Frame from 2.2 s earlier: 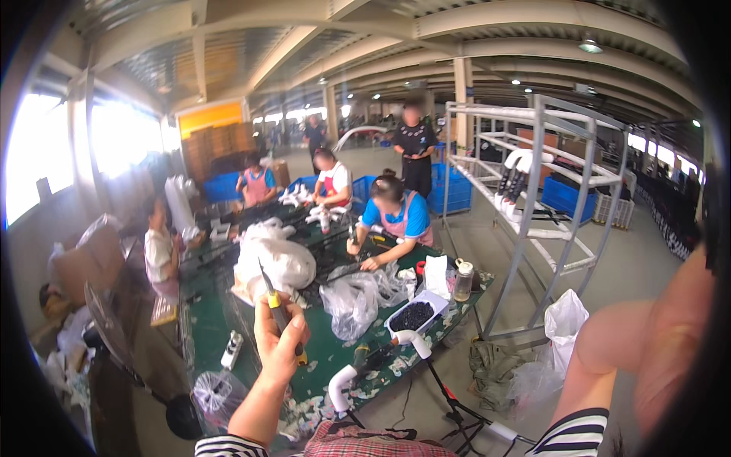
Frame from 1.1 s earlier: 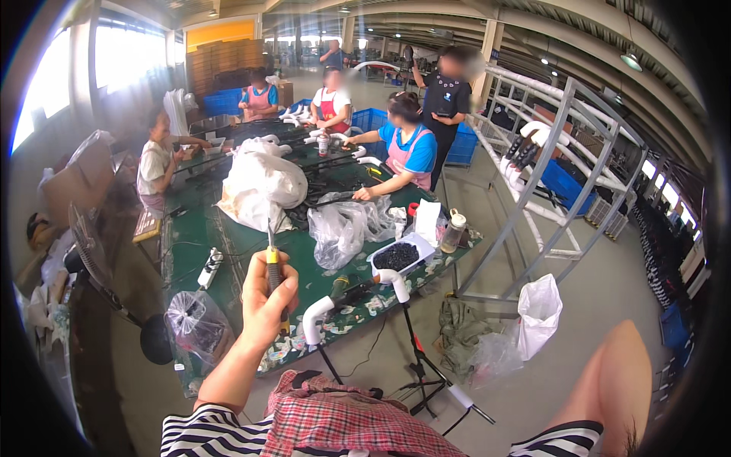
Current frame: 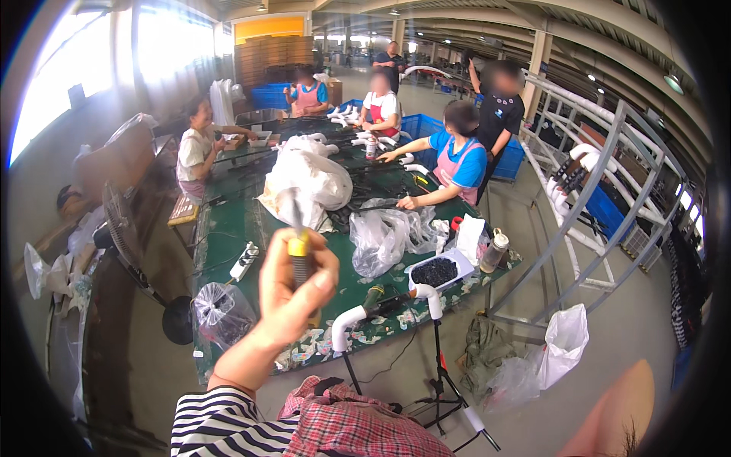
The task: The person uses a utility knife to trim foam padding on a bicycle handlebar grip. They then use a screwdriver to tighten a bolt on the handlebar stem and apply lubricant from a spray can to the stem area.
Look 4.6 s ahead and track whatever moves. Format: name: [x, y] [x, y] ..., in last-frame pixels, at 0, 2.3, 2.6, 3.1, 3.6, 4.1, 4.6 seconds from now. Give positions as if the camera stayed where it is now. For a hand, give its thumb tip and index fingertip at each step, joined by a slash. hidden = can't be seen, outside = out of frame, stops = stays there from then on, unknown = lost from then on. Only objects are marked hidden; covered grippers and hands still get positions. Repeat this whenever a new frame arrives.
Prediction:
yellow and black utility knife: [300, 258] [319, 268] [345, 353] [362, 353] [364, 348] [361, 349] [365, 353]
left hand: [330, 276]/[315, 236] [339, 273]/[326, 261] [348, 347]/[352, 347] [368, 352]/[369, 352] [371, 348]/[372, 349] [368, 351]/[368, 350] [373, 355]/[371, 355]
right hand: [576, 194]/[593, 142] [540, 359]/[578, 347] [402, 326]/[403, 317] [392, 301]/[382, 299] [389, 319]/[396, 308] [388, 315]/[381, 301] [391, 314]/[383, 300]

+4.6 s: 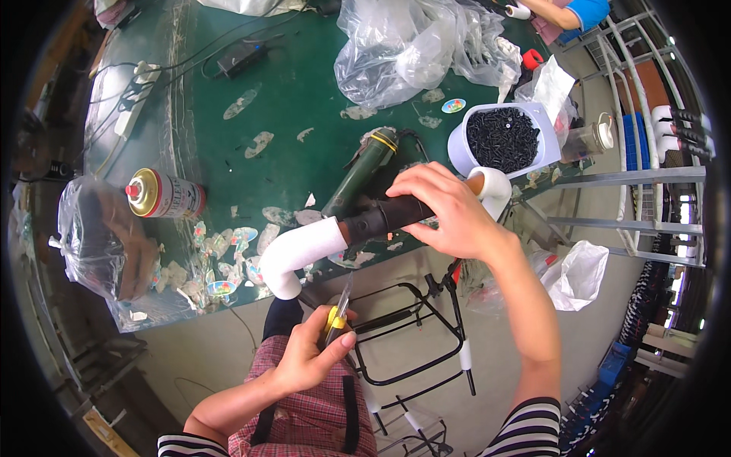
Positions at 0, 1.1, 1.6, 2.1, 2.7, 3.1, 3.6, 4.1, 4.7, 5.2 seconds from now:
yellow and black utility knife: [337, 320] [344, 308] [344, 302] [361, 290] [354, 282] [386, 260] [375, 251] [356, 298] [356, 289] [357, 287]
left hand: [352, 336]/[348, 318] [358, 325]/[355, 308] [349, 316]/[348, 304] [367, 306]/[362, 287] [368, 304]/[353, 288] [389, 267]/[381, 233] [388, 266]/[375, 241] [370, 316]/[357, 288] [370, 302]/[356, 287] [368, 301]/[355, 285]
right hand: [408, 227]/[397, 192] [395, 247]/[425, 225] [417, 239]/[411, 230] [414, 234]/[400, 222] [420, 228]/[404, 220] [415, 230]/[411, 222] [409, 223]/[412, 214] [427, 212]/[409, 212] [412, 202]/[404, 208] [413, 200]/[407, 206]

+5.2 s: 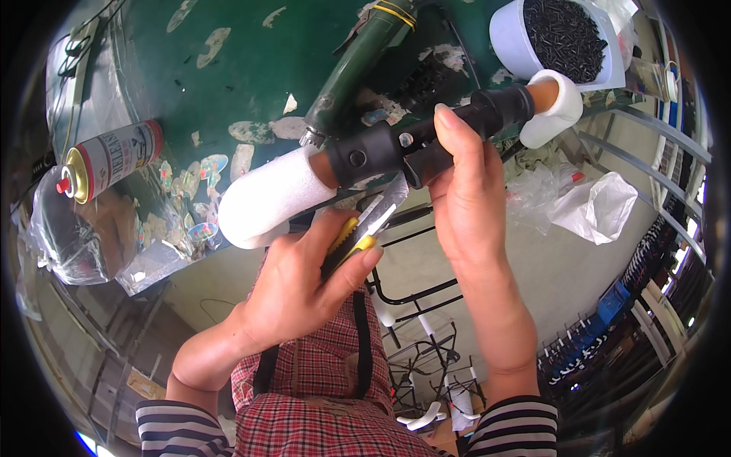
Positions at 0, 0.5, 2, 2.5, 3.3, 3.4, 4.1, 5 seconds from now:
yellow and black utility knife: [358, 233] [340, 218] [349, 237] [348, 238] [352, 228] stops
left hand: [371, 256]/[355, 227] [359, 238]/[342, 211] [345, 228]/[377, 240] [347, 238]/[370, 245] [349, 227]/[370, 241] [349, 227]/[371, 241] [349, 233]/[360, 251] [355, 249]/[345, 214]

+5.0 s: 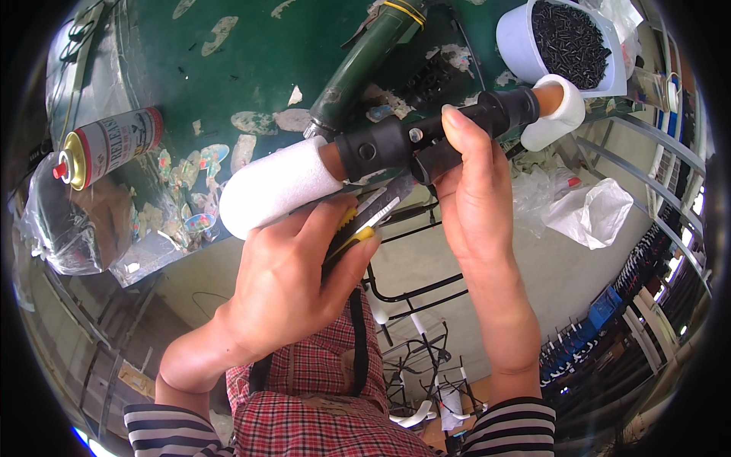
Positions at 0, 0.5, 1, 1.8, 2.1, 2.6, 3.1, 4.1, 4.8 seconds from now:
yellow and black utility knife: [358, 224] [358, 225] [354, 227] [330, 226] [354, 238] [334, 218] [360, 230] [359, 228] [354, 233]
left hand: [358, 244]/[348, 208] [358, 243]/[345, 205] [360, 244]/[347, 206] [345, 232]/[332, 206] [367, 249]/[355, 212] [353, 228]/[341, 202] [372, 245]/[361, 210] [364, 243]/[350, 212] [364, 241]/[363, 231]

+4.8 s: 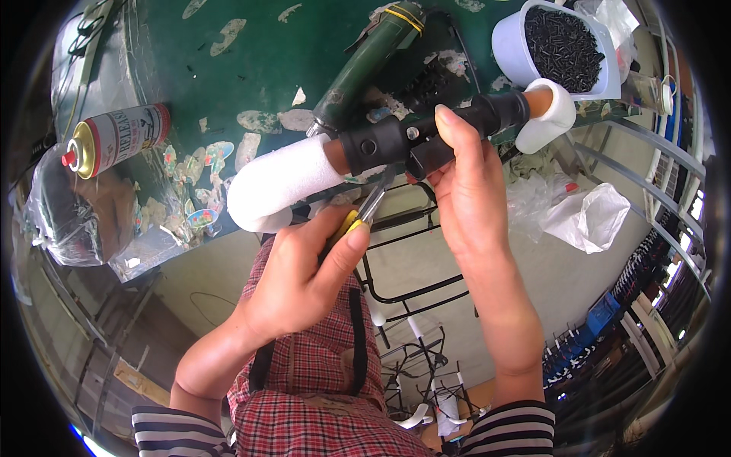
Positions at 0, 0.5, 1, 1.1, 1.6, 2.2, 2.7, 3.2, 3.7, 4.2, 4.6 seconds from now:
yellow and black utility knife: [354, 223] [356, 226] [356, 221] [356, 221] [362, 229] [357, 226] [359, 225] [210, 75] [233, 41] stops
black metal frame with foam-padded handlebar: [434, 127] [435, 128] [434, 128] [435, 128] [435, 129] [437, 130] [437, 131] [432, 131] [434, 129] [417, 107] [436, 118]
left hand: [363, 233]/[362, 225] [358, 217]/[384, 235] [360, 220]/[379, 229] [361, 219]/[377, 228] [362, 224]/[378, 238] [368, 235]/[371, 217] [368, 235]/[371, 225] [226, 80]/[211, 71] [401, 149]/[435, 101] [417, 137]/[412, 91] [470, 129]/[410, 143]
right hand: [446, 106]/[435, 113] [449, 109]/[435, 116] [448, 110]/[433, 115] [449, 109]/[435, 115] [448, 112]/[433, 115] [451, 113]/[432, 116] [452, 114]/[432, 115] [437, 111]/[425, 119] [451, 99]/[423, 119] [467, 149]/[437, 145] [430, 189]/[408, 186]

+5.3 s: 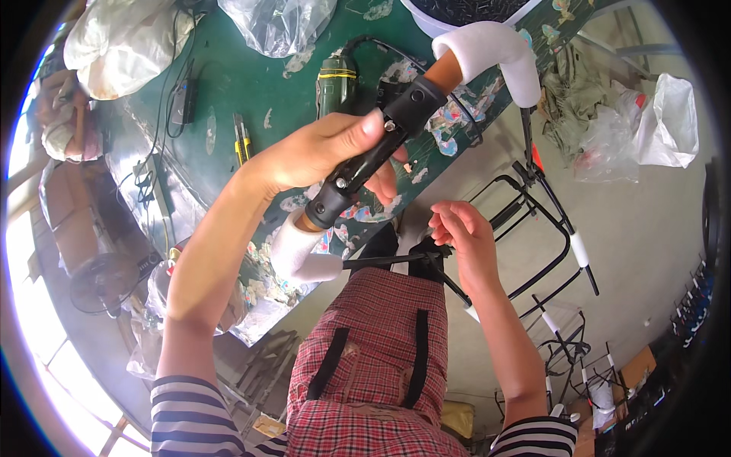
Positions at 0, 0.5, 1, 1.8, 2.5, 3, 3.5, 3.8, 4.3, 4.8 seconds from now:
black metal frame with foam-padded handlebar: [375, 151] [373, 148] [375, 152] [378, 163] [383, 163] [393, 165] [373, 156] [375, 153] stops
left hand: [385, 119]/[398, 162] [387, 144]/[388, 156] [360, 125]/[385, 146] [342, 233]/[316, 203] [343, 235]/[318, 202] [341, 236]/[319, 205] [353, 216]/[330, 159] [375, 143]/[377, 150] [368, 130]/[377, 157] [367, 130]/[372, 156]
right hand: [444, 208]/[434, 211] [455, 205]/[446, 207] [440, 207]/[444, 192] [388, 147]/[384, 146] [385, 154]/[376, 148] [387, 164]/[390, 160] [472, 149]/[415, 67] [485, 241]/[490, 199] [461, 271]/[469, 245] [450, 274]/[457, 252]

